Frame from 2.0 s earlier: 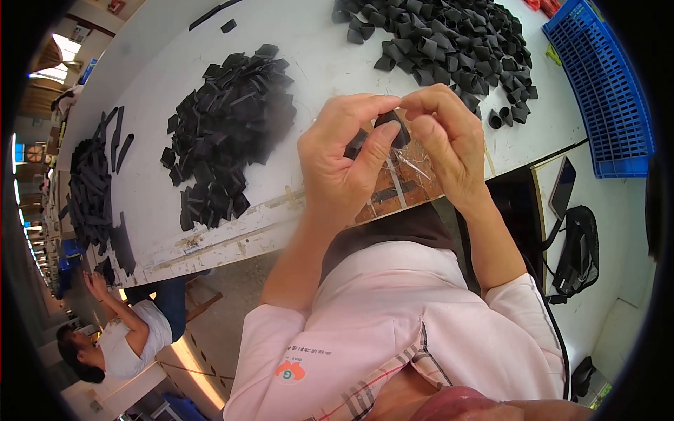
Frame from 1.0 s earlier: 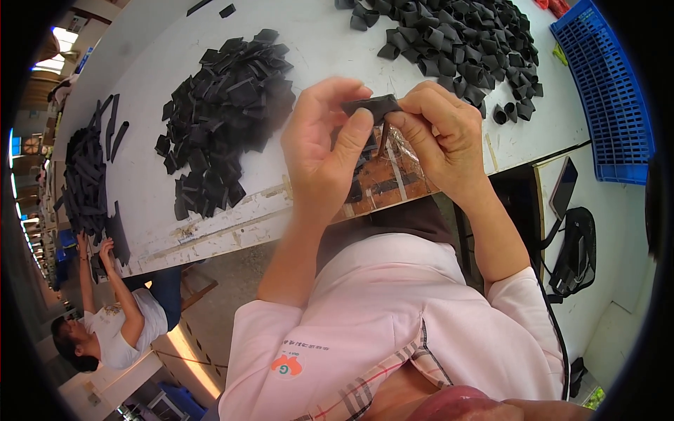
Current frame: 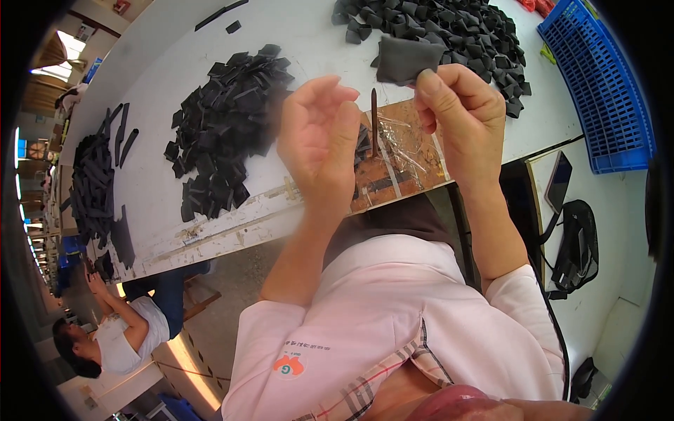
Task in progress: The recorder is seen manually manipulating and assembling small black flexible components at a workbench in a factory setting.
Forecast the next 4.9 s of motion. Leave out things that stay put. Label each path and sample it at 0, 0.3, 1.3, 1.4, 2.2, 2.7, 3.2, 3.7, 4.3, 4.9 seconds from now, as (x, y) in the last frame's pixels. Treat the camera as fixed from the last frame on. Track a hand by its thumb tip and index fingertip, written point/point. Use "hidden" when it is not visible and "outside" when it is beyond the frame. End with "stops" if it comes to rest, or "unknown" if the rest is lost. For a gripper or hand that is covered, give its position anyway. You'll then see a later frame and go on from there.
small black fabric sleeve: (409, 60) (394, 116) (464, 224) (450, 218) (436, 203) (439, 205) (459, 195) (450, 203) (449, 209) (435, 201)
left hand: (355, 105)/(342, 84) (392, 145)/(386, 135) (455, 242)/(451, 236) (442, 234)/(438, 229) (429, 216)/(423, 216) (434, 215)/(426, 214) (452, 208)/(445, 204) (443, 219)/(437, 217) (439, 200)/(446, 193) (427, 194)/(427, 191)
right hand: (410, 90)/(409, 100) (418, 132)/(405, 153) outside outside/(511, 405) (423, 268)/(435, 246) (426, 217)/(435, 210) (448, 254)/(450, 245) (450, 224)/(467, 213) (454, 209)/(461, 203) (446, 200)/(446, 196)

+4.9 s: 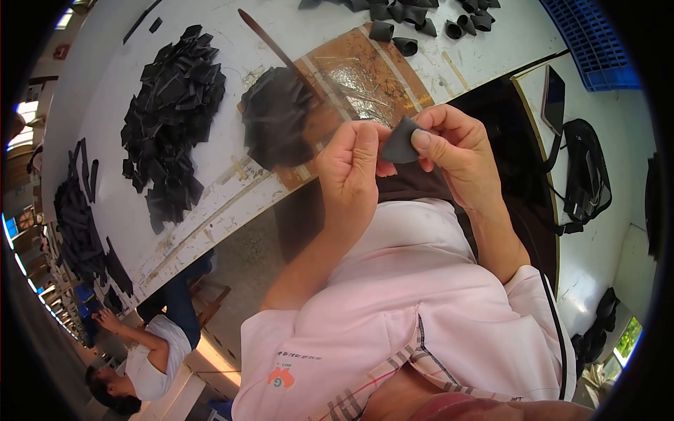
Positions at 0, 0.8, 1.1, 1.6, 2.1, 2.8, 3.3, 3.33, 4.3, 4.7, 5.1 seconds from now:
small black fabric sleeve: (401, 142) (385, 143) hidden hidden hidden hidden hidden hidden hidden hidden hidden
small black fabric sleeve: hidden hidden hidden (254, 102) (293, 154) (324, 153) (326, 149) (328, 146) (315, 124) (270, 69) (288, 67)
left hand: (387, 134)/(387, 130) (374, 160)/(377, 158) (276, 87)/(259, 87) (261, 115)/(258, 115) (273, 141)/(276, 127) (308, 158)/(309, 157) (314, 138)/(316, 136) (316, 138)/(317, 136) (308, 134)/(301, 125) (237, 90)/(227, 55) (261, 74)/(273, 40)
right hand: (416, 137)/(415, 132) (393, 133)/(396, 142) outside (321, 137)/(324, 133) (313, 141)/(318, 134) (324, 119)/(332, 107) (325, 133)/(327, 129) (329, 131)/(331, 128) (329, 111)/(328, 120) (266, 15)/(288, 56) (283, 29)/(308, 58)

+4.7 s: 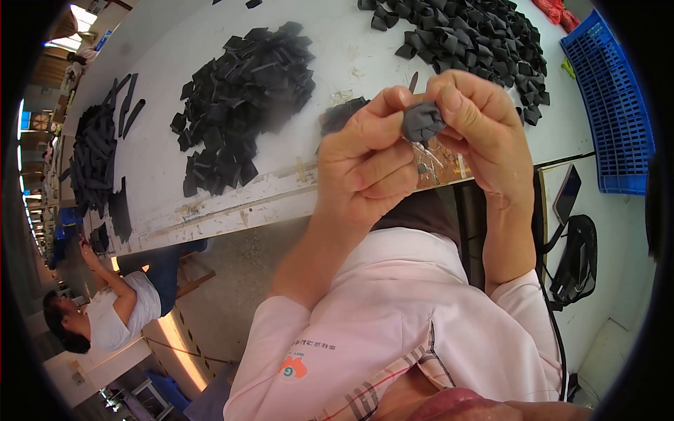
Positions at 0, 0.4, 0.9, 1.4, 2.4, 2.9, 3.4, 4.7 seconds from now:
small black fabric sleeve: (422, 122) (409, 115) (404, 98) (399, 107) (390, 102) hidden hidden hidden
left hand: (390, 121)/(398, 94) (391, 111)/(402, 87) (390, 104)/(388, 94) (376, 102)/(385, 88) (369, 97)/(369, 89) (381, 111)/(367, 103) (378, 127)/(375, 123) (391, 128)/(391, 119)
right hand: (440, 89)/(433, 119) (418, 86)/(422, 114) (412, 75)/(424, 103) (405, 71)/(410, 102) (410, 108)/(419, 101) (454, 74)/(440, 81) (427, 123)/(421, 137) (427, 112)/(424, 136)

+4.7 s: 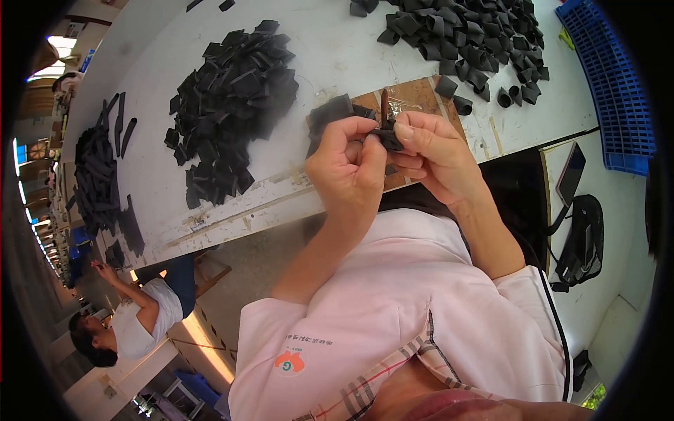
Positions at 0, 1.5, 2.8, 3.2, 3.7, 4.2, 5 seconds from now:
small black fabric sleeve: (386, 139) (356, 101) hidden hidden hidden hidden hidden
small black fabric sleeve: hidden hidden (345, 126) (376, 141) (381, 144) (372, 133) (380, 137)
left hand: (371, 136)/(370, 126) (323, 107)/(322, 92) (329, 114)/(329, 111) (349, 159)/(348, 144) (364, 147)/(366, 141) (370, 139)/(368, 135) (365, 134)/(361, 124)
right hand: (407, 118)/(406, 142) (380, 110)/(388, 102) (400, 131)/(395, 145) (385, 134)/(376, 141) (388, 136)/(383, 146) (379, 151)/(386, 136) (393, 137)/(393, 124)

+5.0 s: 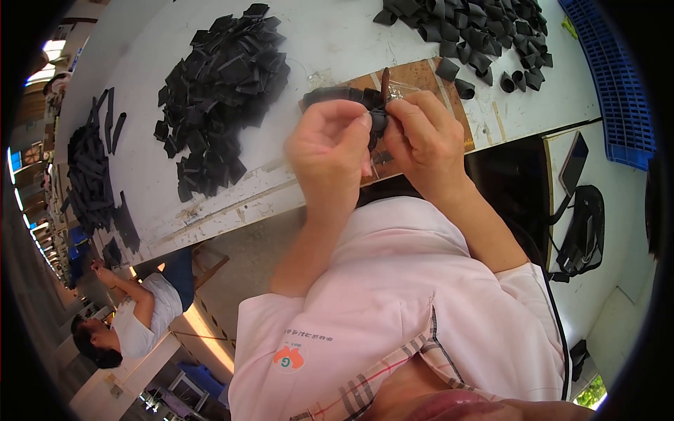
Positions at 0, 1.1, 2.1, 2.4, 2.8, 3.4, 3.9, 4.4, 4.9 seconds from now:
small black fabric sleeve: (377, 122) (382, 103) (384, 85) (376, 91) (360, 74) (387, 40) stops
small black fabric sleeve: hidden hidden hidden hidden hidden (381, 150) (383, 135) (390, 135) (391, 144)
left hand: (361, 119)/(356, 108) (376, 86)/(369, 55) (374, 85)/(370, 76) (366, 90)/(362, 84) (369, 100)/(361, 93) (359, 142)/(364, 133) (374, 134)/(372, 132) (388, 149)/(386, 147) (389, 147)/(385, 139)
right hand: (391, 122)/(390, 108) (384, 121)/(403, 76) (387, 94)/(386, 83) (386, 99)/(390, 90) (393, 77)/(397, 74) (390, 151)/(397, 130) (393, 155)/(404, 147) (404, 152)/(403, 139) (407, 144)/(405, 138)

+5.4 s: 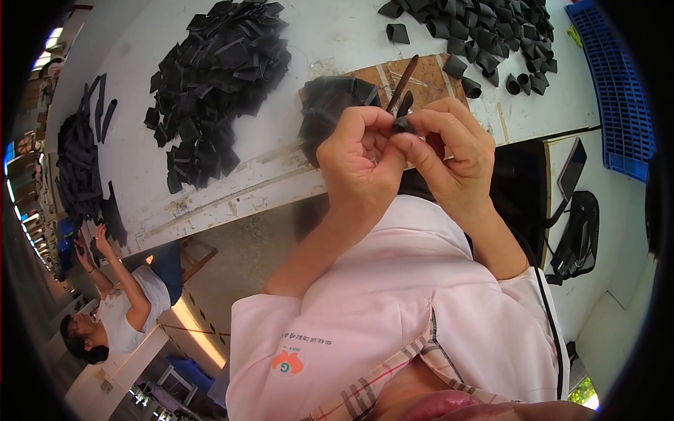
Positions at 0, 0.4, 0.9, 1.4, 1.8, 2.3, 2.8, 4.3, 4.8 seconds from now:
small black fabric sleeve: (402, 118) (391, 123) (411, 91) (385, 82) (410, 86) (401, 75) (396, 84) (390, 72) (398, 80)
left hand: (402, 130)/(392, 126) (383, 125)/(373, 114) (379, 87)/(378, 71) (353, 81)/(362, 63) (386, 76)/(371, 30) (371, 66)/(367, 54) (372, 84)/(362, 71) (387, 66)/(385, 55) (390, 79)/(392, 63)
right hand: (402, 139)/(412, 124) (401, 119)/(402, 113) (430, 70)/(427, 104) (401, 48)/(409, 88) (414, 66)/(428, 63) (398, 96)/(408, 73) (419, 71)/(401, 68) (414, 89)/(405, 68) (404, 90)/(403, 74)

